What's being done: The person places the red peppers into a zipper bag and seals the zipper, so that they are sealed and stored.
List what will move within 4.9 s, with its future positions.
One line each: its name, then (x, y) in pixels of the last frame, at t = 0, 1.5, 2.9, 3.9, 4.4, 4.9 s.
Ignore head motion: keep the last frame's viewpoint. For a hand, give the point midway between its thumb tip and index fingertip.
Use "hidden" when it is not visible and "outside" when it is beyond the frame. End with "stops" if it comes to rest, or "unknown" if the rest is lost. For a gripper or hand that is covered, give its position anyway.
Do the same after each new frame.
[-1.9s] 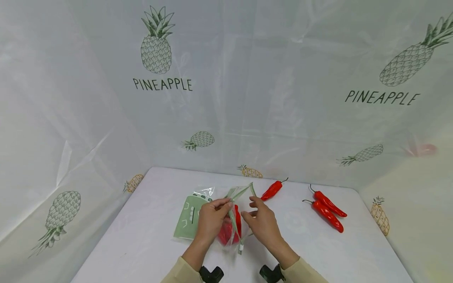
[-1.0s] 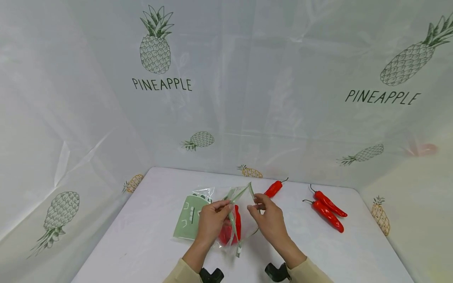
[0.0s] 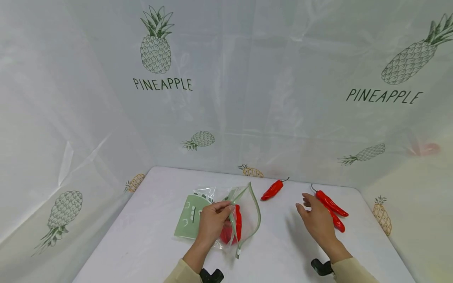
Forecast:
red pepper: (335, 221) (327, 211) (311, 218) (297, 209) (289, 210) (281, 214)
right hand: (303, 204) (333, 210) (312, 212) (301, 203) (293, 205) (284, 205)

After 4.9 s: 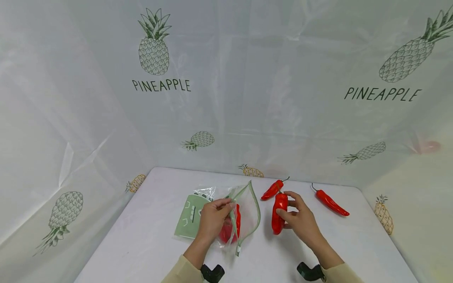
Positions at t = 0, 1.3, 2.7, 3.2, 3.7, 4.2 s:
red pepper: (280, 213) (251, 221) (248, 217) (242, 220) stops
right hand: (283, 205) (251, 210) (249, 210) (249, 210) (255, 207) (267, 200)

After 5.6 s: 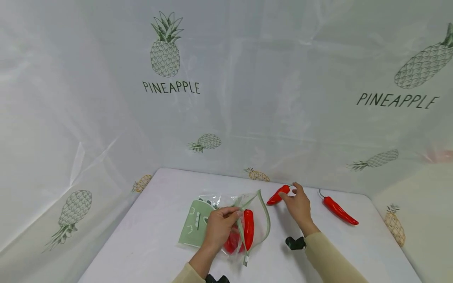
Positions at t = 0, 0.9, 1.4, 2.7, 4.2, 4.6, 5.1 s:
red pepper: (279, 194) (279, 195) (278, 195) (285, 201) (273, 212) (263, 219) (258, 222)
right hand: (291, 191) (286, 189) (284, 192) (291, 196) (276, 203) (265, 210) (260, 212)

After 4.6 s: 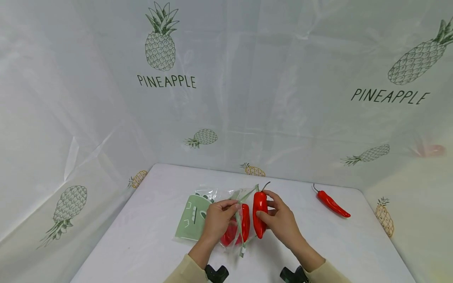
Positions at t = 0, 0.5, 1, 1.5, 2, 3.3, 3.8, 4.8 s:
red pepper: (260, 213) (255, 216) (251, 216) (248, 217) (246, 216) (239, 219) (241, 225) (241, 225)
right hand: (262, 205) (256, 207) (252, 207) (248, 207) (246, 205) (235, 215) (241, 209) (264, 200)

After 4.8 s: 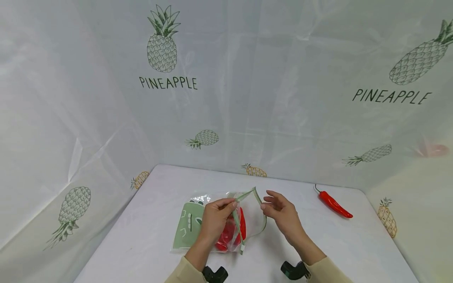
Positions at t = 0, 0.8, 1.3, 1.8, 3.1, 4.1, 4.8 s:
red pepper: (334, 205) (334, 205) (334, 205) (334, 205) (336, 200) (330, 207) (323, 210)
left hand: (238, 204) (239, 206) (241, 209) stops
right hand: (265, 200) (292, 194) (305, 193) (320, 189) (340, 194) (333, 204) (329, 205)

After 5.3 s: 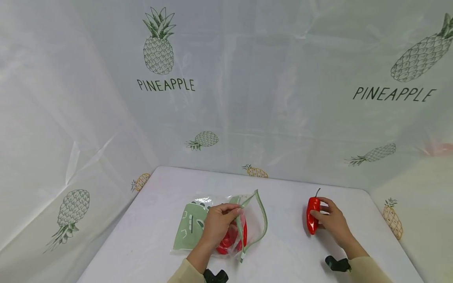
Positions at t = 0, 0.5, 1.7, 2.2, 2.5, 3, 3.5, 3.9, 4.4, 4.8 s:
red pepper: (313, 215) (297, 218) (255, 234) (249, 232) (247, 231) (243, 230) (242, 234) stops
left hand: (244, 212) (243, 212) (245, 214) (249, 218) (248, 217) (245, 216) (239, 214) (239, 216) (241, 219) (244, 225)
right hand: (319, 208) (301, 209) (255, 224) (250, 218) (250, 215) (247, 223) (259, 212) (262, 197) (256, 199) (256, 207)

